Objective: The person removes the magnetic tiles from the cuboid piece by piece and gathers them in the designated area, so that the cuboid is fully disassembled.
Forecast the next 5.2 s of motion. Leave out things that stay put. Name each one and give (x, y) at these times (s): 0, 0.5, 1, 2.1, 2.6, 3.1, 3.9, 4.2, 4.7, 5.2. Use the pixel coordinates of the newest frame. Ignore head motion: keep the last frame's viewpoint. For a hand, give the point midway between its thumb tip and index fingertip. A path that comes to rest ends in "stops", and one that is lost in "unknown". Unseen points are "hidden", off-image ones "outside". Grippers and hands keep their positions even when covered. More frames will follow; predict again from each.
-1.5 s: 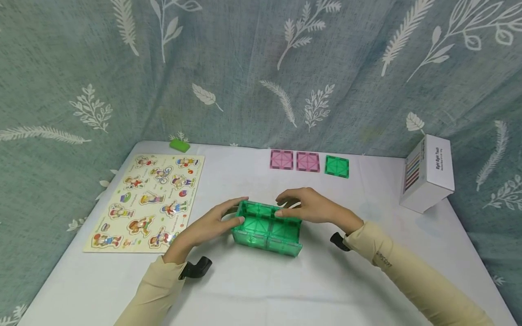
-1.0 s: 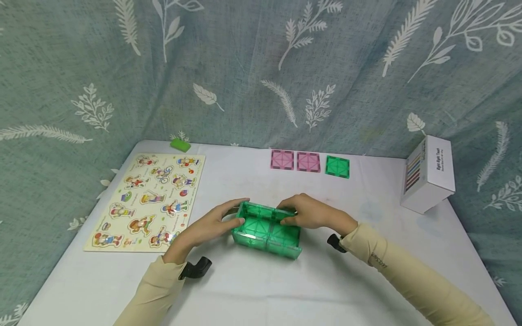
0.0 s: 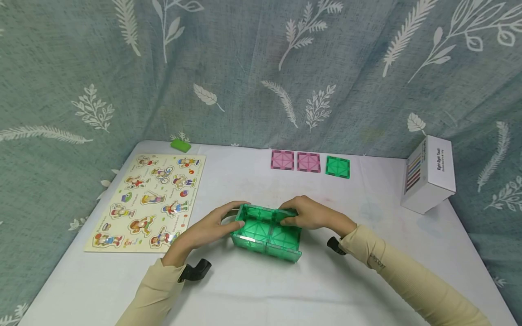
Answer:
green square magnetic tile: (286, 219) (288, 216) (288, 214) (291, 214) (289, 212) (288, 201) (281, 189) stops
right hand: (269, 220) (272, 219) (273, 218) (281, 211) (280, 207) (280, 194) (275, 182) (273, 178) (273, 179) (271, 184)

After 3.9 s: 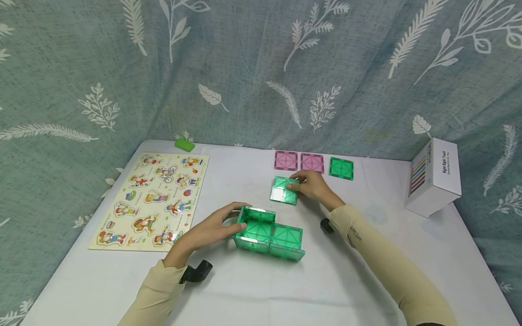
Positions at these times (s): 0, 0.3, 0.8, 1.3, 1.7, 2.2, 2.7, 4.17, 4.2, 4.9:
green square magnetic tile: (287, 253) (287, 253) (287, 253) (287, 253) (287, 253) (287, 253) (287, 253) (287, 253) (287, 253) (275, 251)
left hand: (239, 215) (240, 215) (239, 215) (239, 215) (239, 216) (239, 215) (239, 212) (240, 228) (240, 228) (238, 237)
right hand: (279, 182) (276, 179) (277, 180) (274, 184) (274, 186) (277, 183) (272, 191) (256, 253) (256, 253) (262, 255)

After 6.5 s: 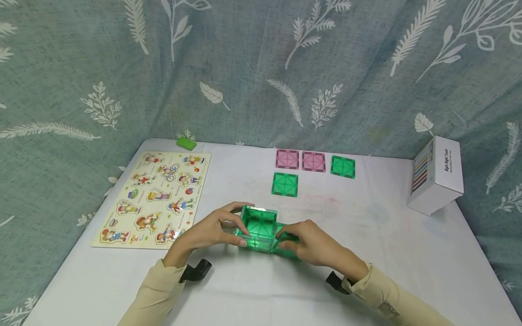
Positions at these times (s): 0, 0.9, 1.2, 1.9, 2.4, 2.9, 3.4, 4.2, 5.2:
green square magnetic tile: (287, 245) (300, 235) (311, 220) (320, 196) (320, 192) (317, 188) (315, 188) stops
left hand: (237, 239) (237, 239) (237, 239) (237, 239) (237, 239) (239, 235) (241, 222) stops
right hand: (267, 244) (288, 224) (299, 209) (316, 190) (316, 189) (315, 186) (314, 189) (316, 190) (283, 219)

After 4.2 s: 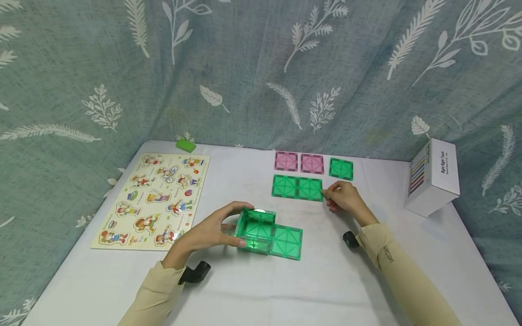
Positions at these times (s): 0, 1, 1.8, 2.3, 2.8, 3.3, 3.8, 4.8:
right hand: (315, 192) (282, 220) (277, 242) (276, 243) (276, 243) (276, 241) (278, 235) (284, 230)

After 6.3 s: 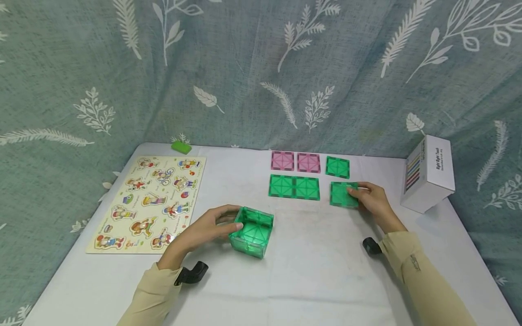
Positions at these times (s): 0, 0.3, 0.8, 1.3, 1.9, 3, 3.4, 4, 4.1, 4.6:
green magnetic tile cuboid: (251, 234) (251, 236) (252, 239) (251, 244) stops
green square magnetic tile: (258, 217) (258, 219) (260, 222) (261, 228) stops
left hand: (233, 217) (234, 218) (234, 219) (234, 225) stops
right hand: (342, 185) (340, 184) (339, 182) (341, 183) (344, 185) (273, 208) (241, 230) (238, 226) stops

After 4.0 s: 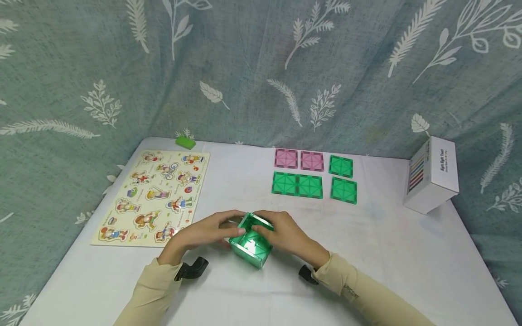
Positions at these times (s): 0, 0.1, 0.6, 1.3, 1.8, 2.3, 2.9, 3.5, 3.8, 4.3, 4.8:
green square magnetic tile: (262, 224) (262, 224) (264, 224) (267, 221) (268, 220) (269, 219) (269, 219) (273, 216) (277, 217) stops
right hand: (241, 222) (242, 222) (245, 222) (252, 225) (253, 224) (253, 222) (254, 221) (259, 215) (265, 212) (268, 207) (267, 207)

